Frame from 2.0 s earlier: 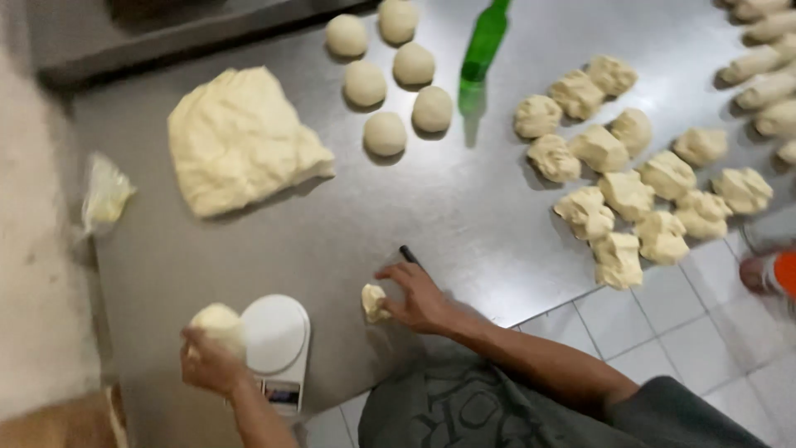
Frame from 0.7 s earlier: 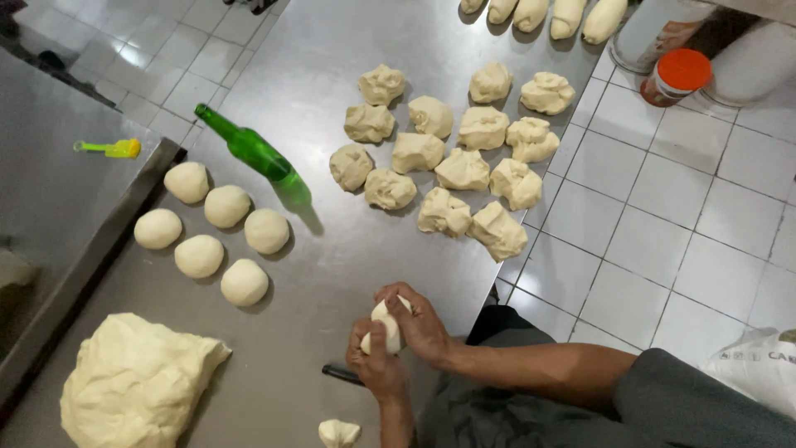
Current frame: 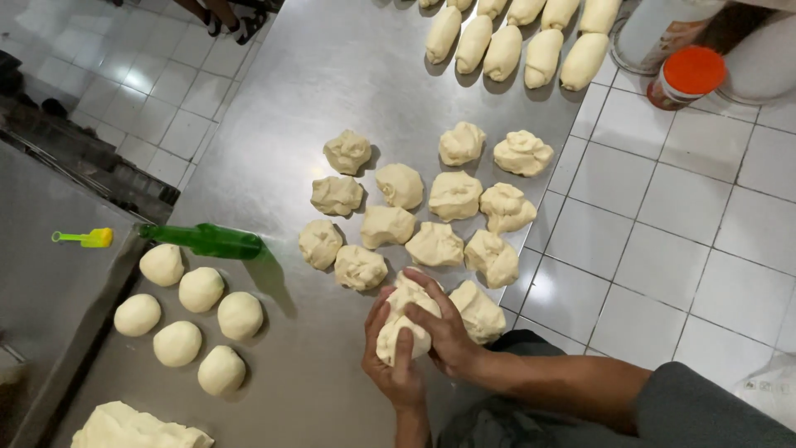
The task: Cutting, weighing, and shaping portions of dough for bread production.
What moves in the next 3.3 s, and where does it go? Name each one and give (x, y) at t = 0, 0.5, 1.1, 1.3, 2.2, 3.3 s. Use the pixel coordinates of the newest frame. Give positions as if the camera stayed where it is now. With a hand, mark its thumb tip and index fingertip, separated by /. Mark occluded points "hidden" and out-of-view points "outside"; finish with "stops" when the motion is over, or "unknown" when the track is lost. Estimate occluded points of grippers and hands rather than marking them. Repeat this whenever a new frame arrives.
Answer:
smooth dough ball: (405, 322) (415, 297) (406, 268) (423, 250) (434, 120) (434, 120)
left hand: (401, 333)/(382, 304) (428, 287)/(393, 263) (385, 257)/(383, 247) (411, 231)/(407, 212) (405, 347)/(372, 336) (392, 336)/(362, 325)
right hand: (409, 308)/(406, 274) (417, 268)/(399, 266) (430, 241)/(405, 215) (442, 225)/(416, 218) (404, 226)/(397, 190) (498, 197)/(505, 175)

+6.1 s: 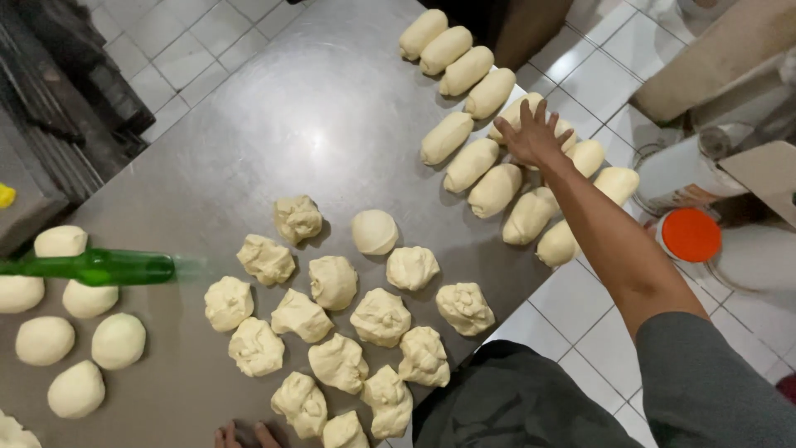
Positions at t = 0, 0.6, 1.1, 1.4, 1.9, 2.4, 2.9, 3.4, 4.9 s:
left hand: (268, 417)/(242, 410) (270, 429)/(241, 430) (301, 436)/(277, 426) outside outside outside outside (22, 340)/(4, 328) (46, 373)/(25, 357)
right hand: (494, 125)/(523, 100) (397, 179)/(410, 141) outside outside outside (241, 407)/(251, 375) (176, 418)/(193, 393) (14, 331)/outside (51, 332)/(35, 315)

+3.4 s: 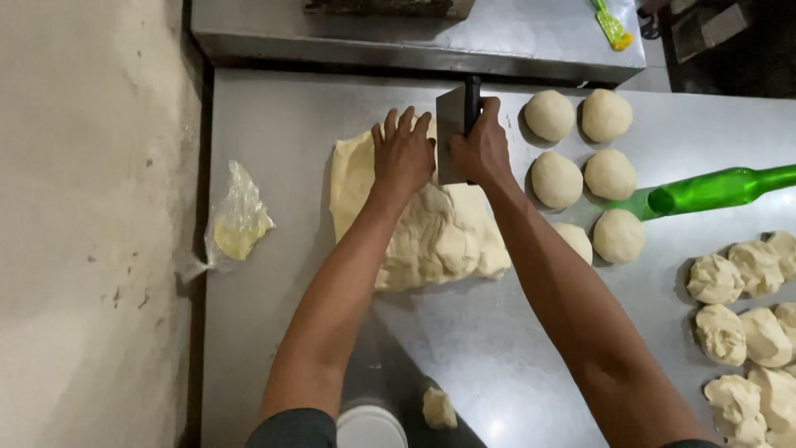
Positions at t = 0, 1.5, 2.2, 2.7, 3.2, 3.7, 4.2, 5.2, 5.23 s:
black-handled dough scraper: (456, 131) (441, 128) (425, 194) (489, 214) (464, 227) (567, 259) (463, 34) (685, 354) (691, 362)
small dough scrap: (438, 407) (438, 407) (438, 407) (438, 407) (425, 378) (412, 349) (406, 322) stops
long dough strip: hidden (470, 173) (470, 173) (470, 173) (470, 173) (470, 173) (471, 164) (571, 399) (559, 405)
left hand: (430, 146)/(425, 117) (436, 204)/(425, 166) (427, 249)/(415, 204) (411, 254)/(399, 215) (467, 388)/(459, 346) (438, 373)/(435, 342) (525, 228)/(471, 192) (494, 443)/(496, 389) outside/(493, 399)
right hand: (457, 137)/(480, 107) (436, 160)/(459, 137) (423, 208)/(447, 194) (492, 212)/(512, 191) (468, 229)/(480, 209) (554, 245)/(556, 224) (475, 48)/(467, 20) (650, 337)/(635, 312) (663, 349)/(650, 329)

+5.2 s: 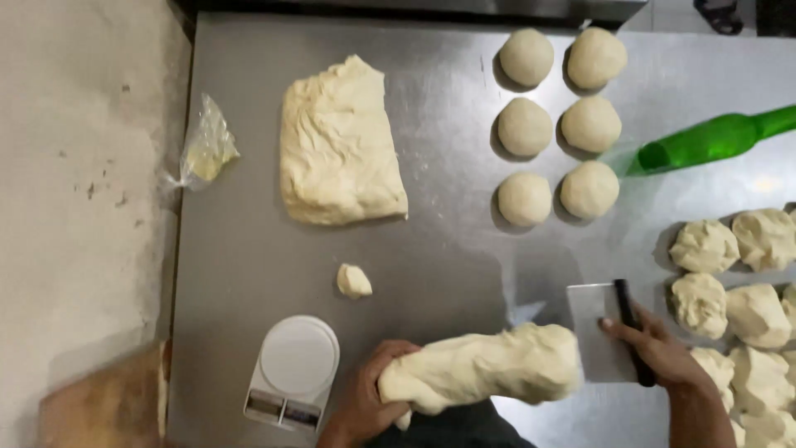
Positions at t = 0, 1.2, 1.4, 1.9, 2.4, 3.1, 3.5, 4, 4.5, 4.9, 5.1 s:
black-handled dough scraper: (608, 332) (455, 222) (422, 263) (438, 387) (420, 374) (426, 390) (439, 386) (433, 404) (475, 402) (438, 402) (401, 392)
small dough scrap: (353, 281) (353, 281) (353, 281) (353, 281) (353, 281) (353, 281) (353, 281) (353, 281) (363, 278) (392, 392) (377, 396)
long dough strip: (483, 368) (466, 406) (461, 391) (478, 393) (475, 391) (474, 430) stops
dough portion: hidden hidden hidden hidden (402, 426) (285, 440) (269, 435) stops
left hand: (405, 403)/(414, 358) outside/(417, 380) (433, 439)/(417, 370) (424, 430)/(406, 377) (423, 426)/(410, 386) (328, 412)/(315, 376) (419, 410)/(412, 393) (414, 421)/(407, 409) (354, 277)/(361, 255) (383, 394)/(376, 378) (379, 407)/(374, 388)
right hand: (606, 325)/(603, 307) (446, 222)/(466, 208) (420, 265)/(439, 251) (440, 395)/(453, 368) (419, 386)/(434, 374) (419, 394)/(427, 366) (434, 389)/(434, 365) (434, 411)/(443, 376) (460, 395)/(473, 373) (430, 408)/(443, 379) (405, 403)/(417, 376)

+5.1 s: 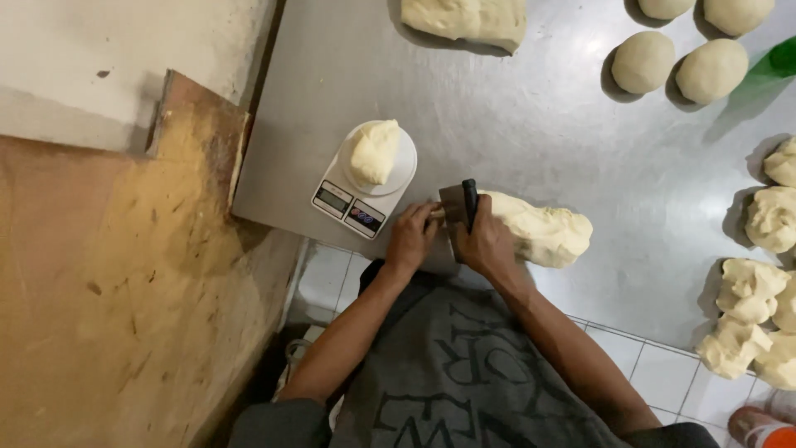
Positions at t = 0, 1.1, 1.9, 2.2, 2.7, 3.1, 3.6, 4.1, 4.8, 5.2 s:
black-handled dough scraper: (459, 215) (478, 222) (450, 222) (441, 219) (459, 234) (463, 233) (491, 229) (616, 276) (657, 345) (657, 345)
small dough scrap: (437, 212) (446, 202) (427, 218) (427, 216) (426, 211) (438, 205) (440, 230) stops
dough portion: (374, 152) (374, 152) (374, 152) (374, 152) (374, 152) (374, 152) (374, 152) (367, 127) (537, 224) (594, 261)
left hand: (435, 223)/(435, 206) (435, 211)/(441, 190) (433, 221)/(429, 205) (424, 221)/(428, 210) (407, 189)/(412, 168) (426, 212)/(432, 193) (429, 206)/(425, 179) (385, 132)/(349, 104) (488, 200)/(498, 199) (520, 230)/(509, 192)
right hand: (460, 224)/(478, 207) (477, 217)/(491, 204) (452, 230)/(470, 209) (446, 231)/(458, 213) (454, 236)/(471, 219) (460, 231)/(479, 219) (491, 222)/(512, 216) (632, 263)/(642, 275) (513, 210)/(530, 182) (557, 219)/(554, 214)

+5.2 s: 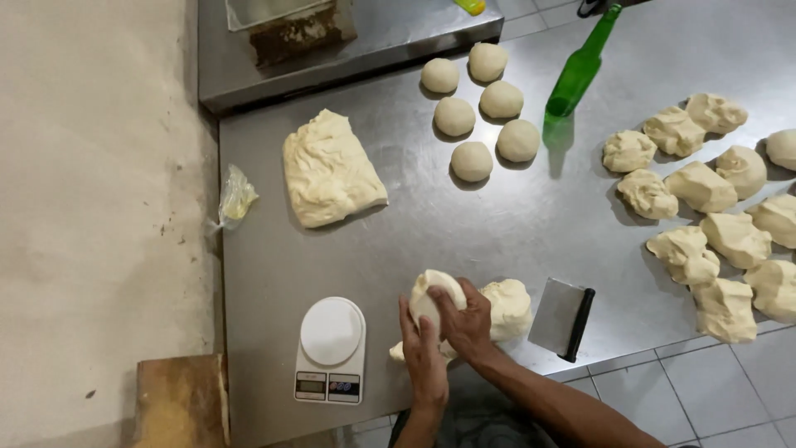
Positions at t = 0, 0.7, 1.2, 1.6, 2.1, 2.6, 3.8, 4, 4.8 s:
black-handled dough scraper: (561, 320) (561, 320) (561, 320) (561, 320) (561, 320) (561, 320) hidden hidden (551, 340)
long dough strip: (500, 310) (500, 310) (500, 310) (500, 310) (500, 310) (500, 310) (500, 310) (500, 310) (462, 323)
dough portion: (434, 301) (449, 309) (440, 339) (451, 317) (453, 338) (432, 333) (367, 69) (365, 108) (365, 108)
left hand: (418, 313)/(405, 293) (445, 306)/(429, 315) (439, 412)/(411, 341) (433, 328)/(424, 290) (458, 328)/(447, 307) (431, 319)/(424, 295) unknown
right hand: (435, 290)/(436, 288) (457, 293)/(443, 290) (438, 402)/(434, 351) (485, 322)/(464, 271) (467, 315)/(451, 303) (479, 344)/(429, 271) (365, 72)/(369, 56) (361, 103)/(363, 71) (545, 323)/(582, 308)

